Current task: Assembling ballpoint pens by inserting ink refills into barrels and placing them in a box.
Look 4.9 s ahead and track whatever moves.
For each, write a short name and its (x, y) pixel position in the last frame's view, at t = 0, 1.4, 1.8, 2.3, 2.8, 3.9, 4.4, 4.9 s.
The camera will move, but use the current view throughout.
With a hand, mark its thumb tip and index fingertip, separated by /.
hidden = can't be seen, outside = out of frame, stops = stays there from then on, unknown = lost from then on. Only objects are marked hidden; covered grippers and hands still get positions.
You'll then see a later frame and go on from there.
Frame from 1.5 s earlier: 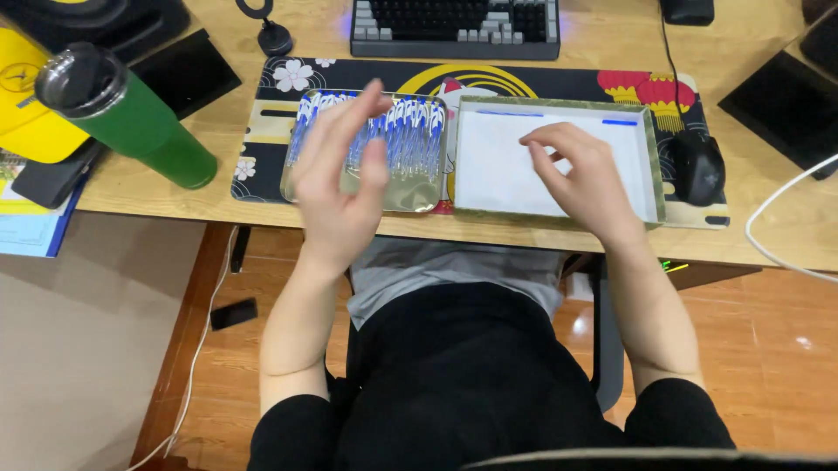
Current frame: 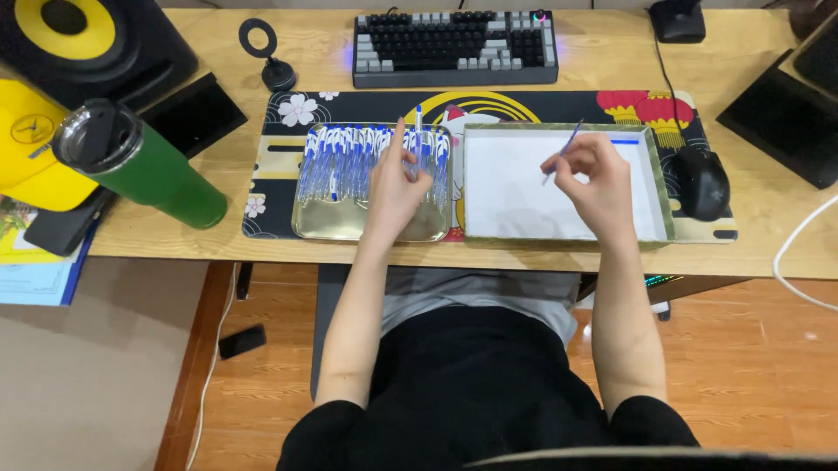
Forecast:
blue ink refill: (564, 152) (543, 248) (534, 258) (539, 253) (564, 238) (594, 249) (609, 227) (628, 156)
clear pen barrel with white clip: (418, 141) (497, 244) (493, 232) (502, 239) (501, 250) (519, 256) (518, 255) (511, 253)
blue pen plunger: (419, 110) (482, 211) (474, 211) (494, 227) (507, 227) (549, 247) (554, 233) (630, 154)
left hand: (422, 178)/(405, 126) (495, 232)/(500, 216) (497, 231)/(492, 215) (506, 240)/(496, 223) (512, 249)/(501, 228) (529, 267)/(523, 244) (520, 257)/(524, 244) (514, 255)/(521, 245)
right hand: (554, 163)/(565, 151) (533, 246)/(528, 237) (517, 250)/(513, 245) (522, 247)/(515, 243) (560, 233)/(539, 227) (551, 238)/(548, 232) (571, 220)/(565, 215) (621, 159)/(618, 149)

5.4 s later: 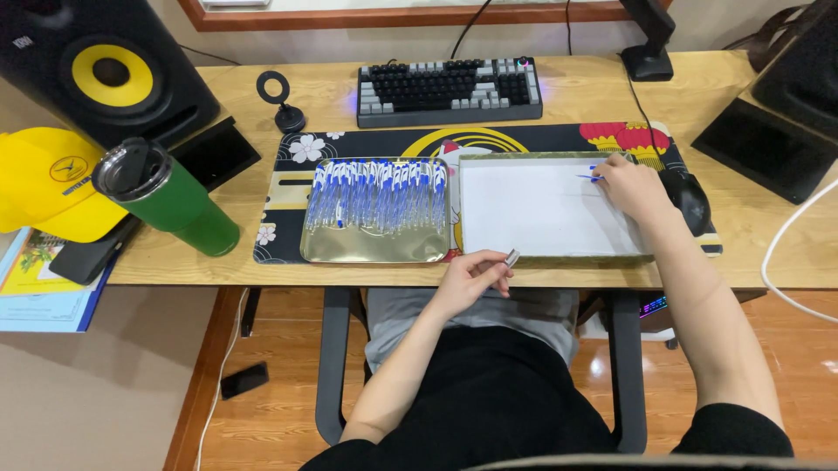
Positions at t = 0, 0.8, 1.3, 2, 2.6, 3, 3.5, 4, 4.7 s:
blue ink refill: (596, 177) (590, 170) (596, 167) (578, 197) (553, 239) (591, 202) (585, 201) (618, 225) (609, 226)
clear pen barrel with white clip: (505, 264) (503, 264) (505, 266) (486, 268) (510, 224) (541, 177) (567, 194) (620, 252) (615, 248)
blue ink refill: hidden hidden hidden hidden hidden (517, 243) (497, 242) stops
small metal spring: hidden hidden hidden hidden hidden (519, 226) (495, 220) (499, 222) (502, 221)
left hand: (504, 268)/(512, 259) (502, 267)/(509, 258) (501, 271)/(508, 260) (475, 254)/(462, 220) (493, 255)/(496, 244) (512, 273)/(514, 261) (502, 264)/(507, 253) (505, 263)/(511, 254) (505, 265)/(511, 258)
right hand: (599, 181)/(595, 177) (604, 168)/(598, 165) (613, 167)/(609, 164) (509, 281)/(497, 250) (501, 232)/(502, 223) (536, 184)/(533, 174) (575, 204)/(568, 196) (614, 254)/(611, 248) (608, 251)/(610, 253)

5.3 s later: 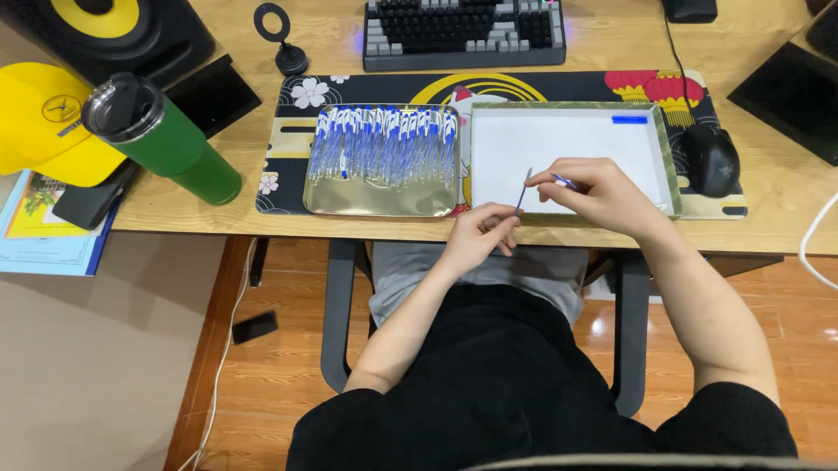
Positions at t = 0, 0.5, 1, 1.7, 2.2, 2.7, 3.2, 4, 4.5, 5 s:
blue ink refill: (566, 182) (562, 128) (489, 178) (496, 183) (512, 182) (526, 107) (497, 122) (494, 121) (565, 159) (573, 180)
blue ink refill: (521, 196) (523, 205) (530, 223) (528, 218) (481, 173) (524, 107) (500, 121) (499, 111) (504, 121) (504, 121)
small metal spring: (529, 174) (526, 148) hidden hidden hidden hidden hidden hidden hidden hidden
left hand: (514, 221)/(519, 212) (515, 224)/(521, 218) (522, 235)/(526, 230) (520, 235)/(525, 228) (489, 210)/(494, 199) (482, 198)/(489, 183) (479, 193)/(488, 179) (445, 177)/(453, 164) (445, 168)/(443, 157) (444, 182)/(439, 176)
right hand: (542, 182)/(529, 180) (525, 149)/(523, 141) (476, 206)/(474, 198) (481, 210)/(475, 202) (487, 192)/(473, 189) (530, 116)/(529, 116) (510, 116)/(515, 118) (498, 114)/(506, 97) (543, 153)/(538, 147) (548, 226)/(537, 227)

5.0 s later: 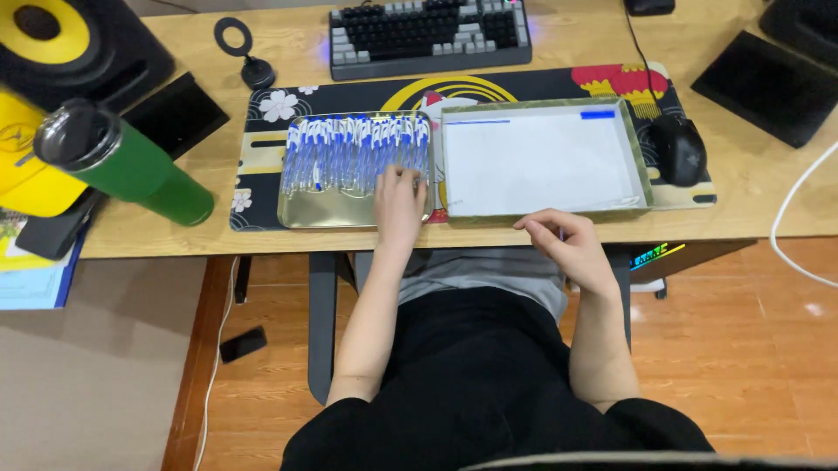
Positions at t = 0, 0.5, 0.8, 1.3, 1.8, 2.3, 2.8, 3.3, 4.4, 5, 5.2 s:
blue ink refill: (550, 178) (559, 198) (564, 210) (539, 222) (535, 220) (523, 222) (521, 216) (509, 229) (529, 211) (535, 221) (541, 216)
clear pen barrel with white clip: hidden (394, 178) (512, 182) (497, 226) (479, 220) (471, 220) (465, 221) (476, 214) (477, 222) (479, 228) (481, 229)
blue pen plunger: hidden hidden (552, 153) (509, 197) (478, 182) (464, 187) (461, 189) (454, 182) (473, 196) (499, 212) (501, 218)
left hand: (424, 186)/(418, 180) (402, 182)/(396, 184) (470, 216)/(468, 209) (491, 220)/(503, 227) (485, 216)/(487, 201) (475, 219)/(471, 202) (461, 215)/(465, 202) (473, 209)/(467, 191) (484, 220)/(474, 201) (491, 229)/(481, 220) (493, 234)/(483, 223)
right hand: (529, 225)/(518, 227) (507, 229)/(498, 229) (544, 200)/(531, 176) (507, 219)/(506, 206) (528, 206)/(505, 221) (500, 221)/(493, 217) (500, 216)/(493, 211) (488, 218)/(484, 212) (515, 207)/(504, 209) (505, 214)/(503, 204) (506, 216)/(508, 207)

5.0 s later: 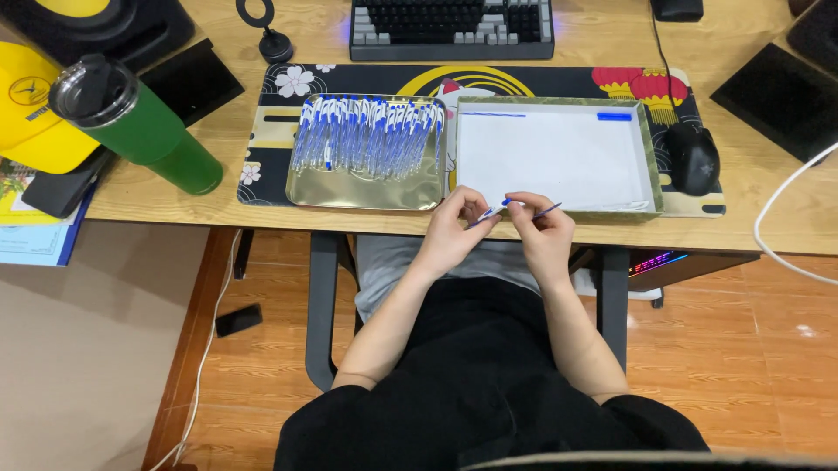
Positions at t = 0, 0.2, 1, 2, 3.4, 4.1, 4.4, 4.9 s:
blue ink refill: (541, 215) (548, 210) (571, 207) (550, 214) (530, 214) (613, 120) (619, 122) (605, 120)
clear pen barrel with white clip: (484, 217) (486, 218) (502, 233) (483, 229) (476, 216) (483, 217) (485, 220) (476, 216)
blue pen plunger: (505, 203) (507, 209) (524, 220) (512, 232) (503, 204) (616, 121) stops
left hand: (496, 219)/(487, 209) (498, 224)/(489, 213) (509, 246)/(516, 226) (507, 237)/(510, 228) (501, 208)/(500, 212) (504, 213)/(505, 219) (506, 216)/(506, 221) (498, 210)/(503, 214)
right hand: (511, 205)/(511, 195) (512, 207)/(515, 198) (537, 206)/(532, 201) (518, 211)/(519, 212) (513, 214)/(508, 201) (628, 120)/(638, 128) (628, 120)/(641, 123) (600, 123)/(607, 118)

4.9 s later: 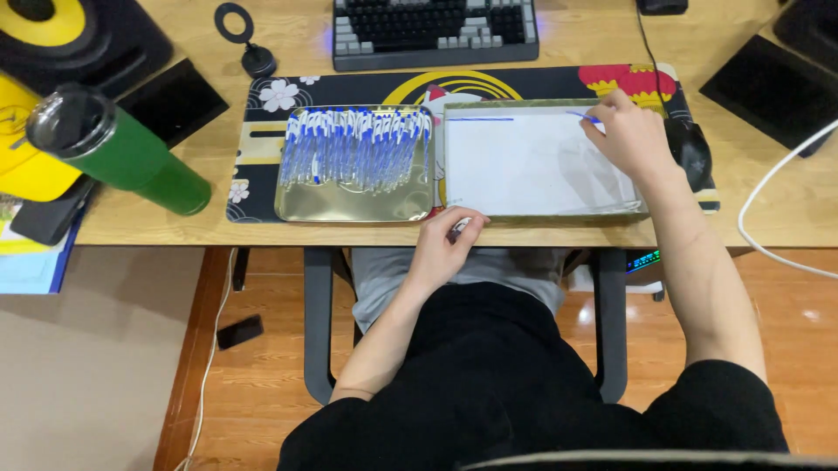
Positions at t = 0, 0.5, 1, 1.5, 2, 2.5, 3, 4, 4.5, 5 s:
blue ink refill: (589, 119) (485, 262) (557, 187) (564, 148) (547, 152) (592, 173) (552, 153) (462, 187) (466, 168) (475, 135)
clear pen barrel with white clip: (460, 226) (439, 247) (491, 193) (521, 138) (558, 157) (594, 197) (587, 204) stops
blue ink refill: hidden hidden hidden (497, 205) (446, 178) (464, 180) (488, 192) (447, 182) (434, 168) (472, 132)
small metal spring: hidden hidden hidden hidden (442, 156) (466, 156) (496, 168) hidden hidden hidden
left hand: (482, 218)/(487, 221) (419, 225)/(446, 216) (451, 204)/(453, 192) (494, 228)/(493, 215) (457, 211)/(458, 200) (465, 217)/(467, 206) (483, 225)/(485, 214) (453, 214)/(453, 203) (439, 199)/(444, 190) (435, 199)/(438, 181)
right hand: (584, 122)/(591, 117) (473, 267)/(461, 251) (514, 193)/(515, 176) (519, 143)/(517, 135) (548, 164)/(550, 164) (596, 203)/(594, 199) (539, 164)/(530, 166) (458, 210)/(454, 203) (458, 178)/(450, 181) (476, 141)/(475, 133)

